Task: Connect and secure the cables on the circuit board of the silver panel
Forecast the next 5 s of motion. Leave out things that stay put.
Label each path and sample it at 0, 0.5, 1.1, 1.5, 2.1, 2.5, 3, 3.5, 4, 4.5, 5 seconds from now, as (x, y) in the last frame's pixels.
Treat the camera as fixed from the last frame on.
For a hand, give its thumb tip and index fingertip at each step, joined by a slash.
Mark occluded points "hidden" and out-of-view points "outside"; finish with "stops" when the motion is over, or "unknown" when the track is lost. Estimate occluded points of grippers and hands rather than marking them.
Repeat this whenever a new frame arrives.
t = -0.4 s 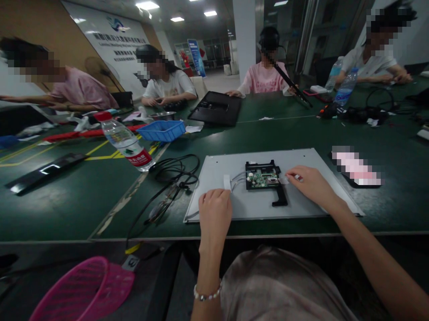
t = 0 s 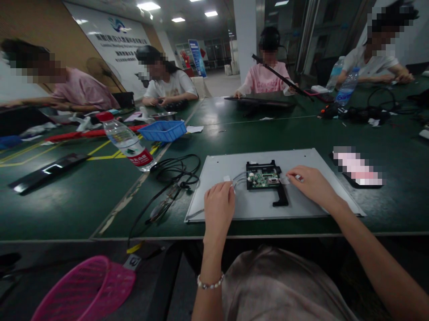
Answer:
gray cable bundle: (234, 185) (233, 185) (233, 185) (233, 183) (227, 189) (226, 190) stops
long white tape strip: (227, 179) (226, 180) (229, 185) (226, 181) (218, 179) hidden hidden hidden hidden hidden hidden
white tape piece: (284, 179) (284, 180) (284, 180) (282, 178) (282, 177) (295, 174) stops
left hand: (232, 190)/(234, 185) (230, 194)/(233, 184) (231, 193)/(233, 187) (233, 197)/(239, 191) (217, 192)/(220, 190) (245, 169)/(247, 169) (253, 161)/(253, 163) (254, 155)/(253, 155) (255, 177)/(254, 156) (252, 189)/(251, 159) (251, 191)/(252, 160)
right hand: (291, 177)/(286, 179) (291, 177)/(287, 178) (292, 177)/(286, 177) (286, 184)/(281, 180) (287, 182)/(282, 176) (298, 174)/(293, 174) (299, 175)/(293, 174) (299, 175)/(293, 175) (288, 185)/(282, 174) (287, 181)/(283, 170) (261, 161)/(258, 158)

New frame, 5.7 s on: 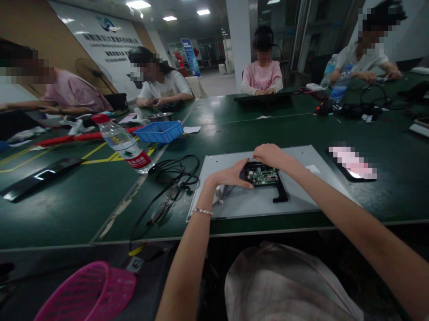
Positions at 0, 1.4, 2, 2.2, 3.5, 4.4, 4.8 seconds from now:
gray cable bundle: (225, 190) (225, 190) (225, 190) (225, 190) (225, 190) (225, 190) (233, 182)
white tape piece: hidden (293, 171) (282, 174) stops
left hand: (252, 189)/(252, 159) (252, 189)/(251, 159) (252, 189)/(250, 159) (252, 189)/(251, 158) (253, 188)/(251, 157) (213, 191)/(217, 190) (229, 191)/(232, 191)
right hand: (256, 157)/(255, 159) (296, 170)/(293, 169) (285, 169)/(282, 169) (285, 171)/(281, 171) (283, 177)/(279, 177) (284, 171)/(279, 171) (286, 171)/(279, 171)

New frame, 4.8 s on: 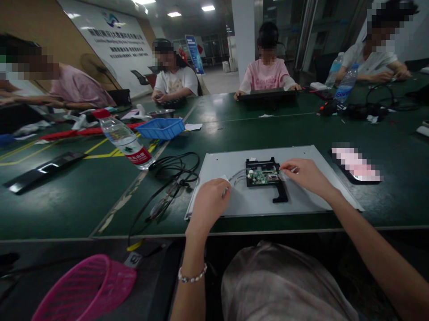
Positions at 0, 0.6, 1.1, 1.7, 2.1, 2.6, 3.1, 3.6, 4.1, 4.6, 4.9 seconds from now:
long white tape strip: (225, 178) (223, 179) (229, 188) (229, 186) (228, 186) (228, 186) (229, 185) (228, 185) (228, 184) (226, 176) (228, 175)
left hand: (227, 190)/(231, 190) (232, 190)/(233, 183) (227, 193)/(230, 184) (226, 190)/(228, 182) (227, 191)/(230, 182) (228, 192)/(231, 183) (228, 191)/(231, 182) (228, 190)/(230, 182) (228, 189)/(229, 181) (233, 193)/(237, 189) (229, 190)/(234, 185)
right hand: (286, 172)/(279, 171) (281, 176)/(274, 175) (240, 204)/(228, 195) (239, 203)/(227, 194) (240, 204)/(228, 195) (242, 204)/(229, 192) (242, 203)/(229, 194) (241, 204)/(230, 195) (254, 197)/(243, 190) (285, 182)/(280, 177) (289, 177)/(285, 176)

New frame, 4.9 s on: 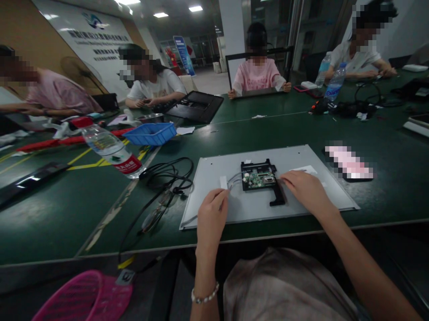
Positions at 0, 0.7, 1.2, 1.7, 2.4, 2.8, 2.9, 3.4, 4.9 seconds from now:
gray cable bundle: (229, 183) (225, 189) (225, 192) (224, 197) stops
long white tape strip: (223, 182) (214, 179) (214, 186) stops
white tape piece: (279, 179) (291, 176) (297, 180) stops
small white tape piece: (247, 161) (247, 161) (247, 161) (247, 161) (249, 163) (272, 160) (277, 159) (278, 160) (284, 164)
left hand: (225, 197)/(231, 192) (220, 195)/(220, 187) (227, 201)/(220, 189) (256, 198)/(252, 181) stops
right hand: (287, 180)/(282, 179) (293, 181)/(288, 174) (289, 189)/(285, 174) (265, 171)/(260, 168) (248, 166)/(248, 165) (271, 153)/(271, 155) (277, 156)/(276, 157) (278, 158)/(276, 159) (288, 168)/(282, 165)

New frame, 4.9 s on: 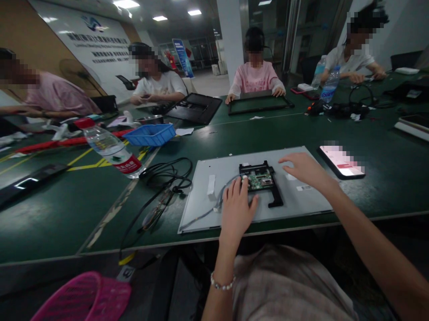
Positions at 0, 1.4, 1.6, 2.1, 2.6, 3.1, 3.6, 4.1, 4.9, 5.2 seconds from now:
gray cable bundle: (221, 193) (221, 193) (221, 193) (221, 193) (221, 193) (222, 192) (226, 188) (227, 186) (226, 187) (224, 189)
white tape piece: (290, 177) (278, 177) (277, 179) (277, 180) (277, 181) (278, 182) (277, 181) (278, 181) (278, 179) (275, 177)
right hand: (283, 167)/(277, 164) (282, 179)/(279, 176) (280, 181)/(277, 179) (280, 181)/(276, 179) (287, 187)/(281, 185) (288, 189)/(282, 188) (288, 189)/(281, 188) (289, 189)/(282, 187) (285, 181)/(280, 181) (280, 183)/(274, 180)

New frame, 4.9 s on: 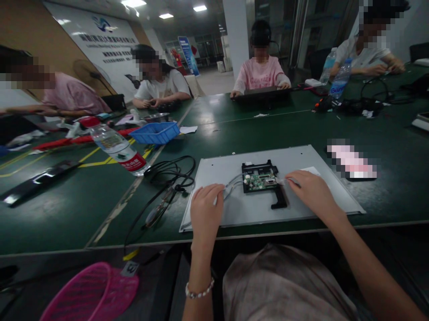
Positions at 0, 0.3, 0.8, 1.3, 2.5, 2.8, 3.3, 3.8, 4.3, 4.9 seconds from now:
white tape piece: (282, 180) (278, 178) (294, 176) (289, 177) (288, 178) (288, 178) (287, 180) (296, 176) stops
left hand: (220, 192)/(226, 188) (217, 193)/(221, 189) (226, 188)/(229, 185) (249, 164)/(249, 163) (280, 158)/(279, 157) (276, 152)/(277, 155) (261, 162)/(259, 166) (260, 177)/(256, 179) (263, 191)/(266, 182) (263, 191)/(266, 182)
right hand: (289, 181)/(283, 181) (284, 184)/(277, 180) (300, 182)/(291, 176) (293, 185)/(286, 179) (294, 185)/(286, 180) (294, 185)/(286, 180) (295, 185)/(287, 179) (302, 182)/(298, 176) (301, 178)/(296, 179) (299, 179)/(297, 181)

